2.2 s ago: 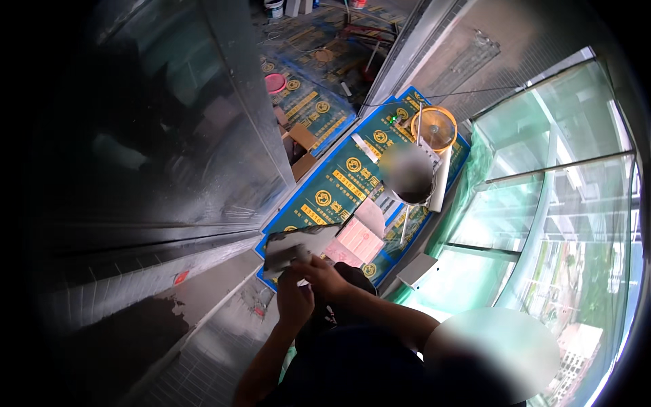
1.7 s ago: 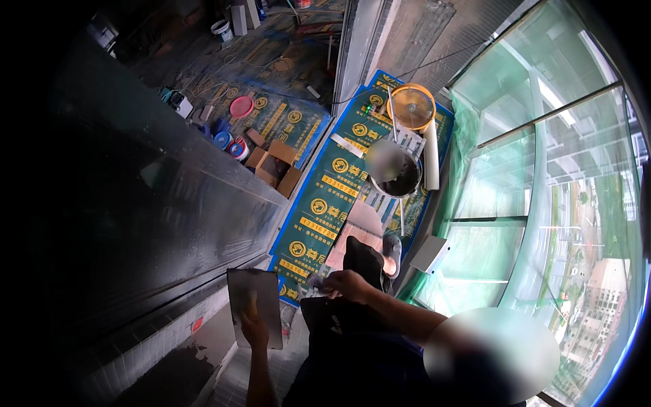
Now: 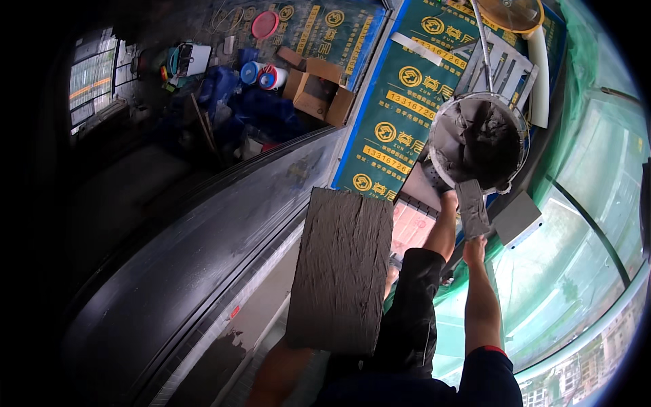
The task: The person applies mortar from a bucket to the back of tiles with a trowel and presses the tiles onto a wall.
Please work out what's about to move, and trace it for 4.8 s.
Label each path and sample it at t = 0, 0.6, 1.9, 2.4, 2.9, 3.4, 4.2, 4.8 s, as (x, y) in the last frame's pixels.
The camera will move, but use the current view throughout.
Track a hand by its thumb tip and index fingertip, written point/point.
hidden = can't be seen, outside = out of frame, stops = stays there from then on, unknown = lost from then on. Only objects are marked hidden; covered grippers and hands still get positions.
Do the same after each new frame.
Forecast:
large flat trowel with yellow handle: (341, 270) (368, 211) (372, 243) (362, 266) (338, 299) (366, 171) (266, 257) (242, 256)
narrow trowel with green handle: (472, 212) (404, 318) (488, 220) (458, 198) (411, 219) (377, 316) (407, 280) (310, 367)
left hand: (346, 270)/(346, 251) (366, 219)/(368, 200) (378, 241)/(384, 228) (356, 274)/(371, 256) (348, 261)/(374, 241) (345, 175)/(368, 180) (241, 245)/(264, 212) (225, 244)/(249, 208)
right hand: (468, 243)/(473, 233) (422, 332)/(430, 309) (481, 239)/(480, 254) (470, 261)/(461, 256) (421, 309)/(442, 275) (395, 387)/(397, 387) (450, 358)/(449, 351) outside/(394, 404)

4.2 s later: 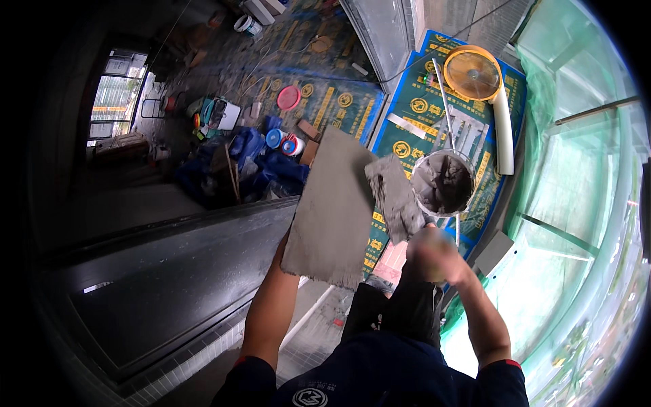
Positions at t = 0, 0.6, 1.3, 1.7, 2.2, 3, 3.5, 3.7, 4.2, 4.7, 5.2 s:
large flat trowel with yellow handle: (332, 209) (324, 201) (307, 204) (304, 194) (292, 187) (301, 157) (291, 182) (288, 180) (284, 179) stops
narrow trowel with green handle: (397, 201) (355, 249) (375, 226) (388, 213) (381, 240) (350, 253) (362, 252) (358, 247) (357, 244) (351, 242) (364, 244)
left hand: (324, 197)/(333, 189) (322, 190)/(331, 181) (299, 192)/(308, 182) (283, 182)/(293, 172) (287, 168)/(298, 159) (295, 170)/(296, 161) (277, 177)/(276, 179) (275, 177)/(275, 182) (273, 178)/(272, 180) (273, 179)/(271, 183) (272, 183)/(271, 187)
right hand: (424, 240)/(427, 256) (399, 291)/(402, 297) (410, 279)/(415, 289) (416, 260)/(426, 273) (409, 289)/(416, 303) (390, 299)/(399, 322) (389, 273)/(384, 296) (384, 273)/(378, 297) (384, 273)/(376, 298) (381, 275)/(373, 301) (394, 271)/(385, 297)

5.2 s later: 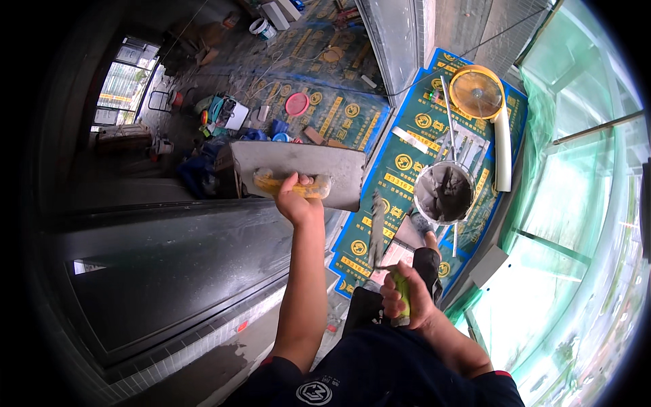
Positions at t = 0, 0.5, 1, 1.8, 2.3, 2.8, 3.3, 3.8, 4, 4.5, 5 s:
large flat trowel with yellow handle: (299, 174) (302, 180) (297, 182) (322, 197) (319, 217) (315, 201) (309, 203) (293, 204) (302, 210) (290, 208) (296, 214)
narrow trowel with green handle: (377, 234) (387, 208) (392, 201) (412, 175) (384, 193) (418, 215) (419, 210) (401, 223) (414, 195) (399, 238) (415, 208)
left hand: (292, 174)/(291, 178) (294, 176)/(294, 180) (306, 182)/(286, 181) (334, 227)/(328, 214) (342, 238)/(340, 228) (323, 230)/(323, 220) (315, 234)/(318, 224) (309, 236)/(313, 221) (315, 239)/(319, 224) (297, 235)/(298, 213) (304, 243)/(304, 226)
right hand: (404, 260)/(395, 285) (416, 251)/(404, 277) (405, 250)/(403, 269) (436, 235)/(429, 256) (410, 258)/(426, 269) (451, 251)/(448, 279) (456, 265)/(453, 289) (419, 276)/(442, 249) (431, 262)/(434, 260) (420, 283)/(431, 300) (434, 260)/(434, 282)

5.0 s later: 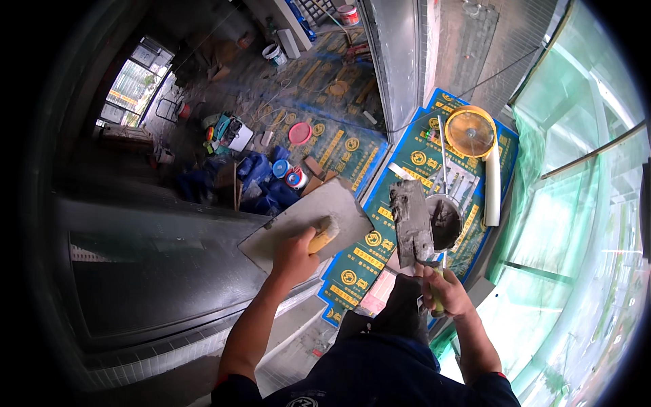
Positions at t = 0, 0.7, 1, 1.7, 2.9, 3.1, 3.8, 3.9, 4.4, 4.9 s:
large flat trowel with yellow handle: (308, 227) (307, 223) (315, 224) (304, 211) (286, 233) (283, 238) (328, 229) (325, 229) (317, 247) (287, 254)
narrow trowel with green handle: (412, 226) (391, 244) (371, 240) (396, 244) (401, 232) (409, 222) (378, 250) (388, 241) (384, 235) (399, 219)
left hand: (313, 252)/(314, 237) (304, 246)/(301, 229) (317, 249)/(311, 230) (300, 244)/(300, 231) (304, 251)/(306, 233) (307, 256)/(311, 237) (327, 260)/(328, 257) (324, 257)/(322, 256) (329, 280)/(330, 275) (275, 256)/(276, 251)
right hand: (427, 268)/(427, 290) (421, 283)/(417, 301) (394, 287)/(391, 302) (429, 281)/(427, 305) (431, 274)/(426, 281) (445, 262)/(445, 288) (429, 279)/(431, 303) (433, 283)/(434, 304) (402, 283)/(417, 299) (428, 256)/(424, 284)

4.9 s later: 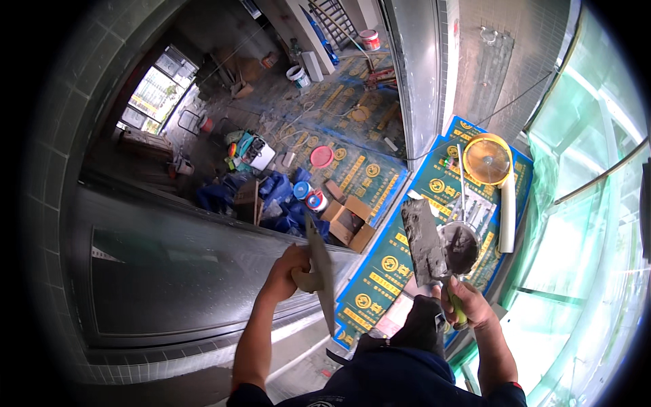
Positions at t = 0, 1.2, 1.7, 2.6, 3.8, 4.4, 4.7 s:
large flat trowel with yellow handle: (320, 271) (309, 242) (345, 266) (306, 331) (439, 295) (432, 283) (431, 284)
narrow trowel with green handle: (424, 244) (392, 259) (397, 255) (460, 255) stops
left hand: (309, 272)/(311, 268) (297, 240)/(307, 228) (334, 269)/(338, 263) (312, 341)/(306, 338) (369, 373)/(362, 363) (365, 372)/(360, 360) (365, 377)/(362, 365)
right hand: (455, 276)/(449, 303) (409, 302)/(413, 322) (427, 292)/(423, 317) (415, 302)/(416, 302) (446, 305)/(450, 301) (436, 298)/(442, 292) (431, 331)/(436, 331)

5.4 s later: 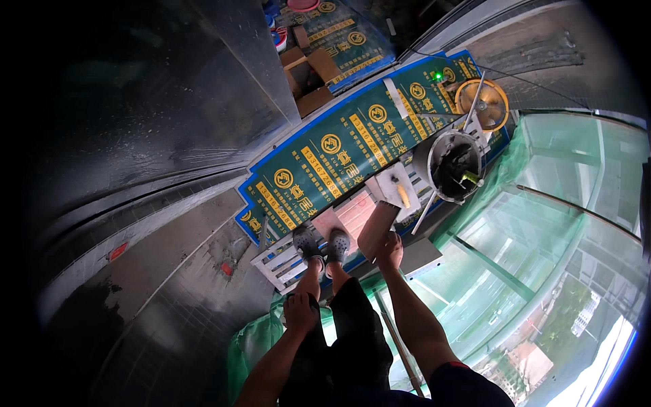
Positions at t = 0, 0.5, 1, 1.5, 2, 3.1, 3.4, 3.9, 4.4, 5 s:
left hand: (314, 305)/(309, 294) (330, 300)/(326, 269) unknown
right hand: (385, 236)/(386, 238) (384, 327)/(392, 320) unknown

